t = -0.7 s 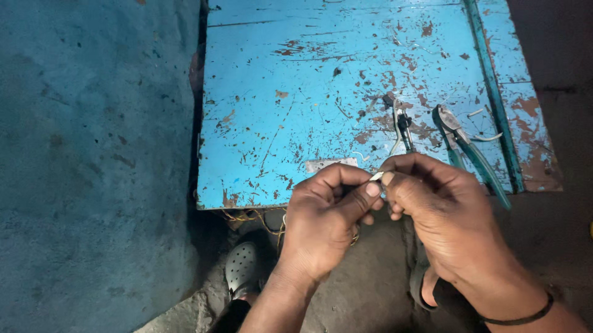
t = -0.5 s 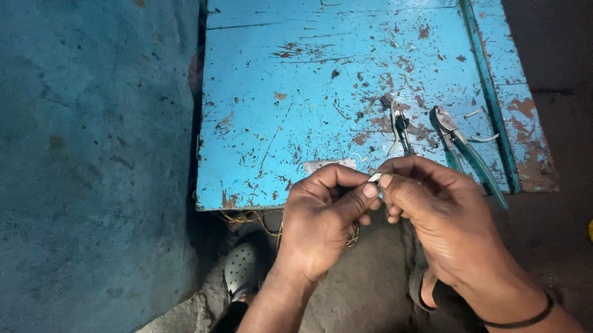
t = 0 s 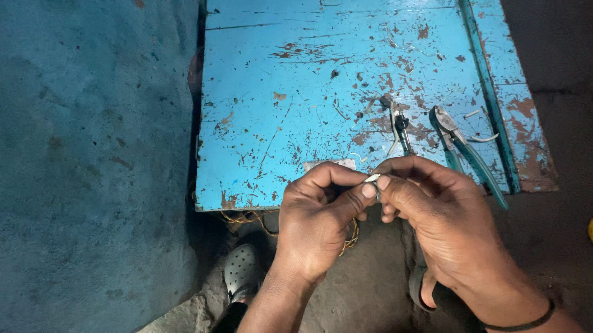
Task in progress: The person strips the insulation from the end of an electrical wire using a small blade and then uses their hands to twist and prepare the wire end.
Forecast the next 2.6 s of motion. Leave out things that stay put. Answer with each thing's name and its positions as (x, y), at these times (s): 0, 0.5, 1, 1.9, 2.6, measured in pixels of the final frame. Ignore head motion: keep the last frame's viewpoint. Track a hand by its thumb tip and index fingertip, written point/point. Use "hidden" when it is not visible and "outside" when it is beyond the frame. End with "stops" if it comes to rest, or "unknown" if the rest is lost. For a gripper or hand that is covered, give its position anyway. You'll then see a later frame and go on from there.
white electrical wire: (372, 179) (369, 182) (380, 177) (372, 188) (323, 173)
left hand: (372, 188)/(370, 186) (362, 186)/(362, 185) (377, 184)/(374, 185) (362, 181)/(369, 201) (322, 178)/(318, 179)
right hand: (388, 184)/(378, 176) (386, 185)/(377, 180) (396, 181)/(391, 179) (387, 189)/(380, 186) (366, 168)/(360, 169)

